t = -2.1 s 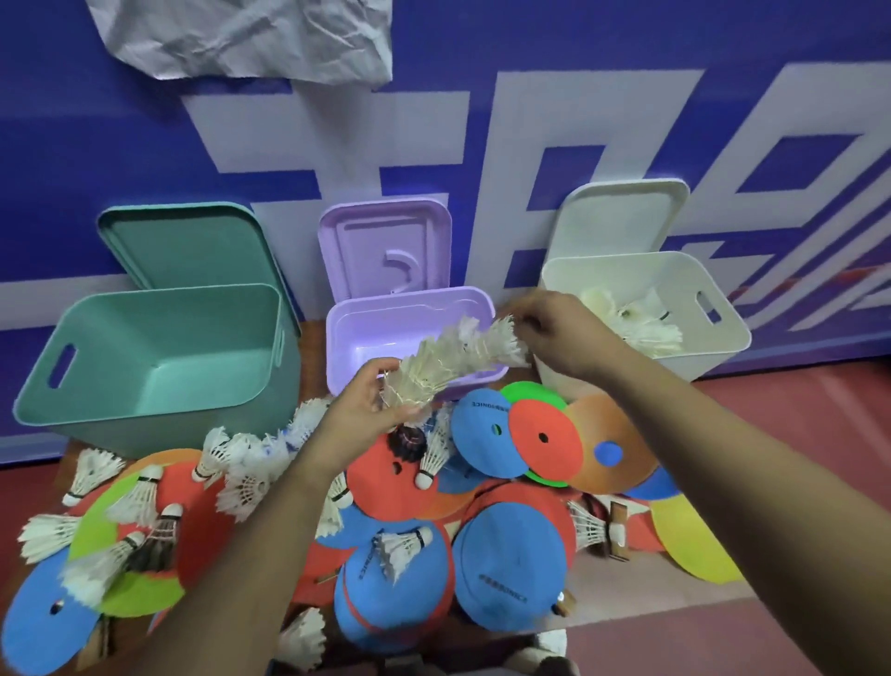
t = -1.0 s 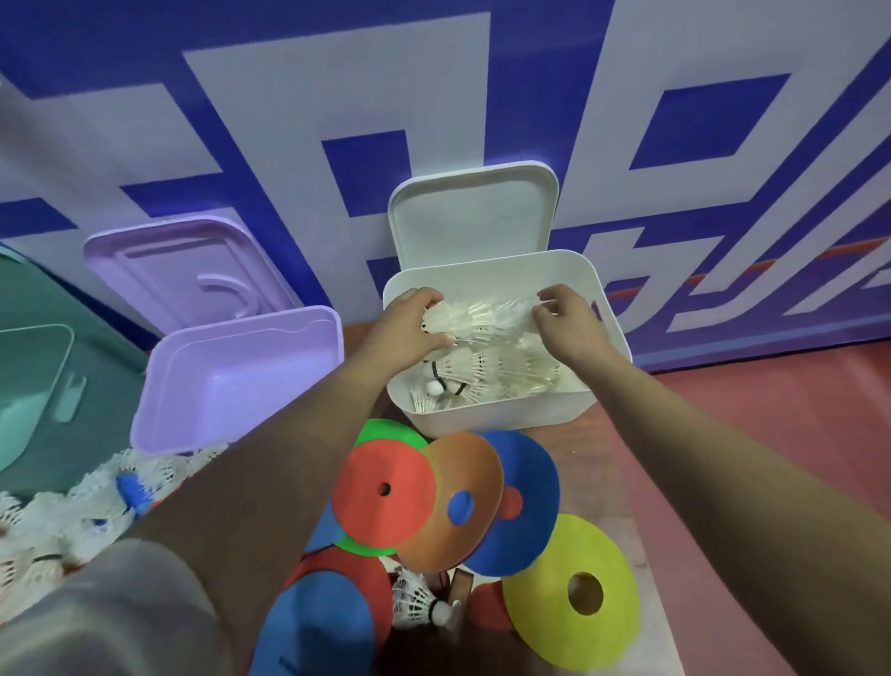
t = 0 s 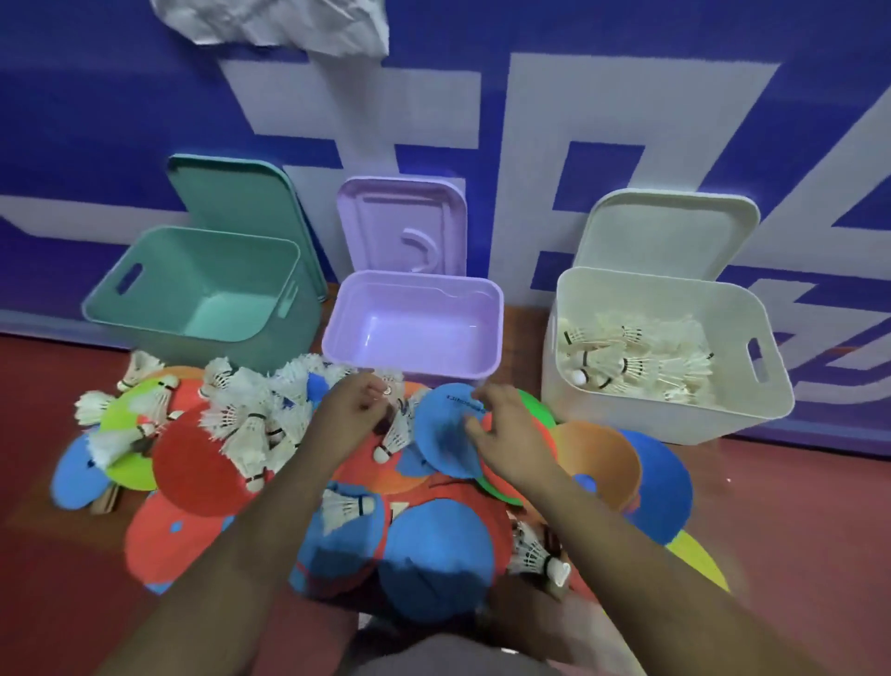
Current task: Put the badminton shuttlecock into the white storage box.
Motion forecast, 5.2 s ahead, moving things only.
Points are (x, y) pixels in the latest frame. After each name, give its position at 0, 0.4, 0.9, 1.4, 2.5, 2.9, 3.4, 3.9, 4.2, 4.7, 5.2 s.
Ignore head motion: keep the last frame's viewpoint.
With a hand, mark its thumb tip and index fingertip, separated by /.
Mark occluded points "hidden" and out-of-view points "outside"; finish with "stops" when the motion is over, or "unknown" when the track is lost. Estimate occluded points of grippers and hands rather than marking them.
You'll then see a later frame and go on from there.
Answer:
white shuttlecock: hidden (340, 379) (351, 381) (345, 371) (349, 377) (311, 366) (311, 375) (325, 377) (317, 383) (329, 378) (332, 373)
white shuttlecock: hidden (381, 383) (386, 383) (348, 341) (356, 360) (321, 351) (324, 362) (337, 367) (329, 372) (342, 367) (342, 363)
black shuttlecock: (375, 414) (375, 414) (375, 414) (375, 414) (375, 414) (374, 410) (386, 342) (359, 352) (349, 357) (361, 353) (356, 352)
white shuttlecock: (395, 436) (395, 436) (395, 436) (395, 436) (395, 436) (395, 436) (395, 436) (395, 436) (392, 438) (392, 312) (368, 342)
left hand: (383, 404)/(387, 398) (330, 398)/(329, 369) (331, 384)/(335, 386) (342, 398)/(335, 379) (354, 396)/(352, 362) (322, 385)/(314, 345) (319, 393)/(318, 358) (334, 399)/(329, 360) (326, 404)/(327, 366) (335, 397)/(337, 362) (339, 392)/(336, 358)
right hand: (469, 418)/(471, 401) (385, 415)/(400, 396) (391, 403)/(398, 404) (365, 343)/(366, 352) (360, 357)/(366, 365) (371, 401)/(371, 394) (398, 336)/(396, 352) (389, 360)/(399, 373) (403, 428)/(405, 419) (413, 312)/(410, 303) (397, 324)/(400, 329)

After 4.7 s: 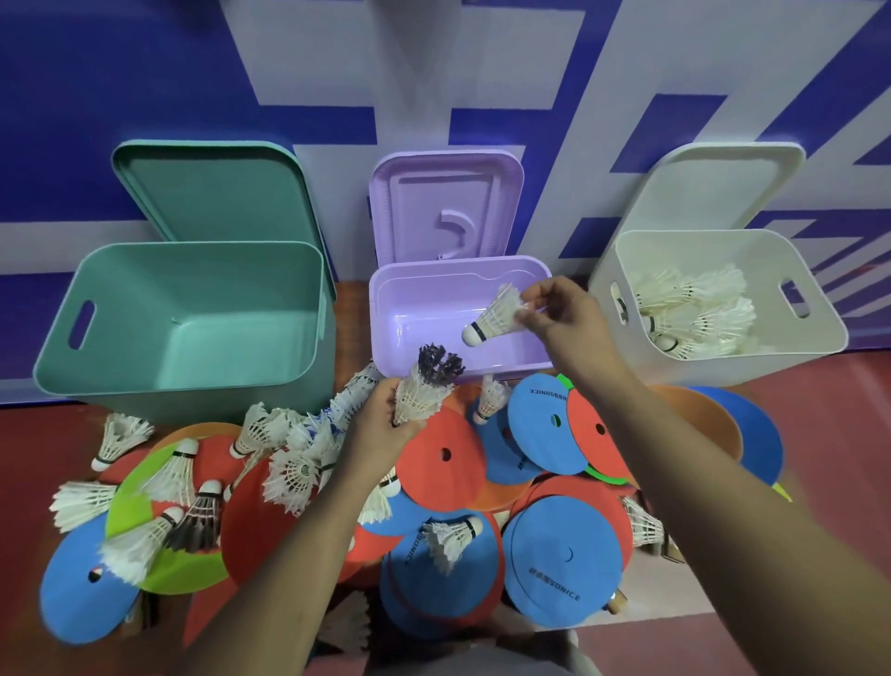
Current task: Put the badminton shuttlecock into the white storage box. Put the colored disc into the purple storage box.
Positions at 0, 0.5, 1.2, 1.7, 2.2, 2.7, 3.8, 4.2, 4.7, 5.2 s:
white shuttlecock: (414, 403) (417, 397) (413, 398) (515, 348) (705, 304) (681, 349) hidden hidden hidden hidden
white shuttlecock: (425, 387) (427, 383) (422, 383) (535, 337) (731, 301) (697, 347) hidden hidden hidden hidden
black shuttlecock: (439, 367) (436, 366) (431, 366) (562, 326) (763, 298) (716, 346) stops
white shuttlecock: (496, 316) (448, 352) (443, 354) (612, 327) (843, 297) (773, 340) hidden hidden hidden hidden
white shuttlecock: (490, 399) (490, 399) (502, 363) (608, 312) (809, 294) (751, 339) hidden hidden hidden hidden
orange cone disc nested on a blue one: (703, 421) (703, 421) (703, 421) (703, 421) (703, 421) (703, 421) (699, 442) (787, 428) (746, 421) (704, 414)
left hand: (426, 423)/(419, 383) (431, 418)/(419, 379) (428, 420)/(415, 380) (519, 371)/(520, 328) (708, 326)/(704, 293) (670, 356)/(672, 336) (596, 431)/(580, 423) (675, 403)/(666, 416) (706, 403)/(703, 392) (695, 397)/(677, 382)
right hand: (522, 312)/(525, 304) (498, 328)/(496, 334) (521, 368)/(524, 373) (627, 322)/(642, 323) (803, 296)/(804, 297) (753, 335)/(750, 348) (735, 440)/(747, 449) (863, 441)/(871, 452) (804, 457)/(800, 443) (759, 466)/(781, 486)

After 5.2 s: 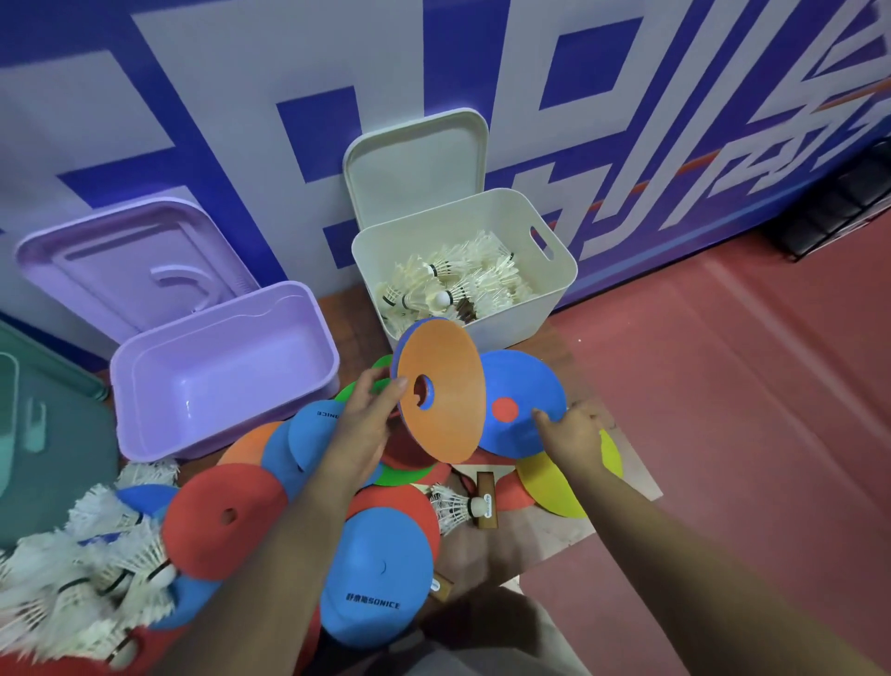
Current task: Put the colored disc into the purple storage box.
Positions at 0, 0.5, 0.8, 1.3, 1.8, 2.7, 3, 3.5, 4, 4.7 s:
orange cone disc nested on a blue one: (440, 390) (419, 419) (419, 420) (411, 400) hidden hidden hidden hidden hidden hidden
dark blue cone disc: (517, 403) (511, 405) (517, 400) (473, 413) (491, 440) (496, 455) (501, 453) (491, 453) (326, 441) (125, 395)
yellow-green cone disc: (564, 475) (564, 475) (564, 475) (564, 475) (564, 475) (579, 459) (593, 470) (594, 403) (425, 412) (225, 377)
left hand: (411, 381)/(404, 370) (404, 413)/(393, 399) (403, 411)/(391, 402) (414, 417)/(410, 405) (430, 443)/(430, 442) (458, 475)/(458, 485) (461, 474)/(462, 491) (450, 481)/(451, 498) (334, 488)/(336, 493) (143, 416)/(127, 414)
right hand: (534, 412)/(565, 421) (536, 427)/(560, 436) (559, 427)/(557, 424) (522, 445)/(522, 443) (526, 454)/(540, 425) (593, 490)/(579, 457) (587, 482)/(589, 458) (594, 435)/(613, 373) (488, 397)/(471, 402) (272, 375)/(265, 355)

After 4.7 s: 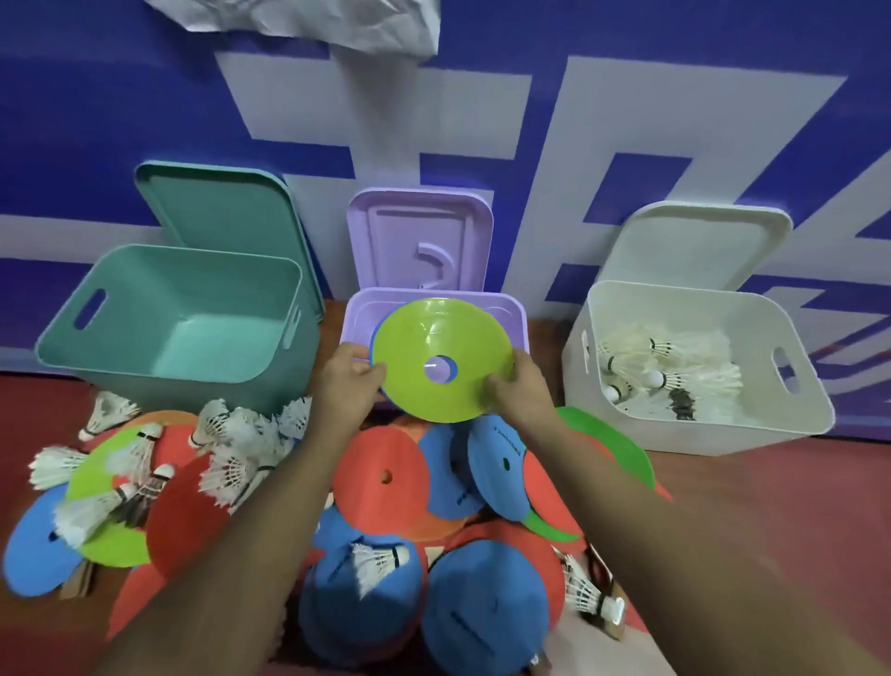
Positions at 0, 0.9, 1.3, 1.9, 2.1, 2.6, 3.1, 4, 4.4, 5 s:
green cone disc: (608, 440) (608, 440) (594, 447) (592, 419) (609, 395) (564, 414) (455, 361) (436, 357) stops
light blue flat disc: (498, 464) (500, 466) (501, 475) (497, 480) (494, 474) (540, 527) (540, 527) (538, 526) (516, 510) (496, 527)
red flat disc: (554, 491) (554, 491) (554, 491) (554, 491) (554, 491) (554, 491) (554, 491) (554, 491) (554, 491) (596, 540)
left hand: (383, 366)/(374, 358) (488, 460)/(469, 459) (486, 475)/(492, 460) (490, 483)/(475, 459) (486, 481)/(474, 454) (510, 461)/(515, 485) (420, 372)/(404, 375) (493, 521)/(487, 515) (466, 487)/(470, 485) (441, 511)/(447, 513)
right hand: (494, 382)/(492, 360) (593, 490)/(598, 476) (618, 488)/(642, 492) (675, 451)/(681, 457) (692, 431)/(701, 436) (652, 435)/(654, 437) (534, 373)/(533, 379) (540, 522)/(567, 503) (566, 512)/(583, 516) (599, 517)/(604, 516)

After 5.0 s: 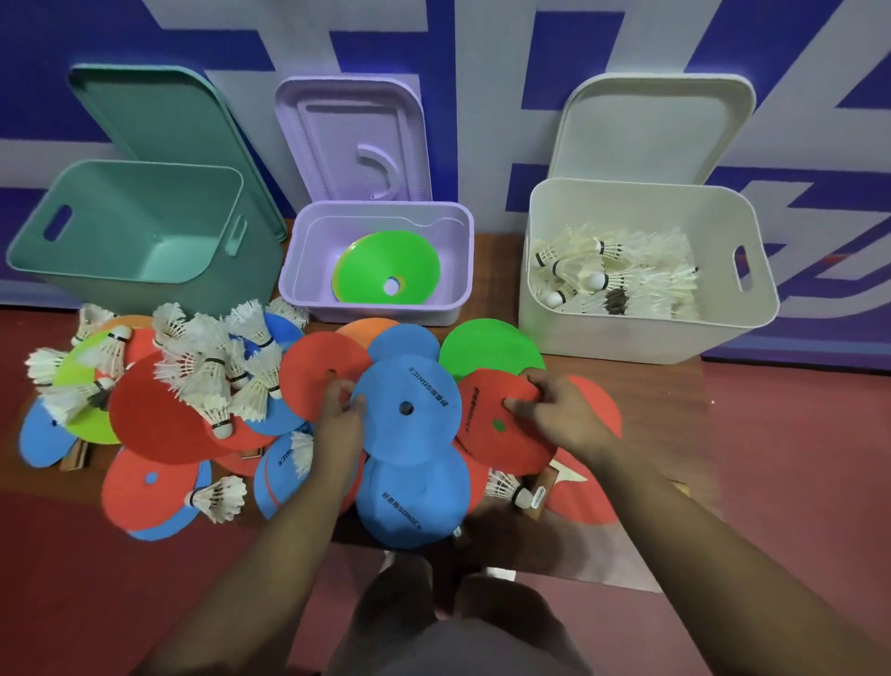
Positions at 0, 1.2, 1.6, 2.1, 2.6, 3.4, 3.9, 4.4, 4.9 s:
light blue flat disc: (406, 408) hidden (321, 328) (290, 342) (281, 338) hidden hidden hidden hidden
red flat disc: (501, 422) (363, 377) (357, 350) (321, 366) (317, 359) (299, 316) (336, 246) (325, 225) (337, 231)
red flat disc: (324, 375) (310, 360) (312, 380) hidden hidden hidden hidden hidden hidden
light blue flat disc: (404, 344) (404, 344) (400, 354) (395, 365) (385, 354) (358, 338) (335, 304) (340, 269) (348, 272)
left hand: (362, 397)/(364, 397) (302, 368)/(295, 344) (296, 354)/(312, 342) (311, 363)/(307, 350) (302, 354)/(299, 341) (294, 309)/(309, 287) (312, 295)/(317, 267) (320, 261)/(311, 240) (329, 265)/(320, 247)
right hand: (508, 403)/(512, 402) (384, 370)/(387, 355) (373, 349)/(372, 331) (396, 351)/(429, 337) (408, 333)/(408, 324) (393, 317)/(404, 327) (361, 303)/(381, 282) (421, 273)/(423, 286) (418, 260)/(424, 264)

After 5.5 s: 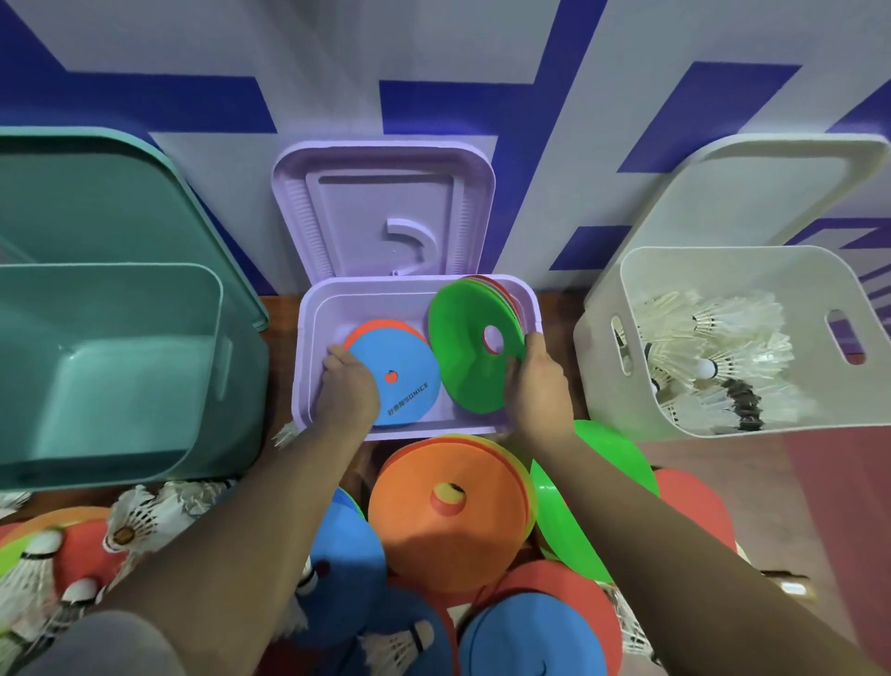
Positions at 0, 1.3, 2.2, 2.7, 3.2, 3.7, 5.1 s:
green cone disc: (476, 344) (506, 350) stops
light blue flat disc: (393, 376) (408, 396) stops
orange cone disc nested on a yellow one: (450, 510) (466, 462) (501, 482) (511, 516) (537, 517) (467, 385) (508, 379)
green cone disc: (593, 495) (593, 495) (587, 493) (610, 517) (601, 525) (516, 382) (545, 377)
left hand: (368, 392)/(326, 346) (395, 474)/(390, 470) (509, 500)/(529, 504) (570, 559)/(542, 552) (587, 550)/(581, 535) (490, 404)/(498, 378) (521, 654)/(510, 613)
right hand: (522, 360)/(523, 354) (542, 502)/(531, 490) (630, 486)/(662, 473) (664, 508)/(658, 506) (646, 593)/(624, 542) (513, 492)/(530, 384) (590, 657)/(596, 601)

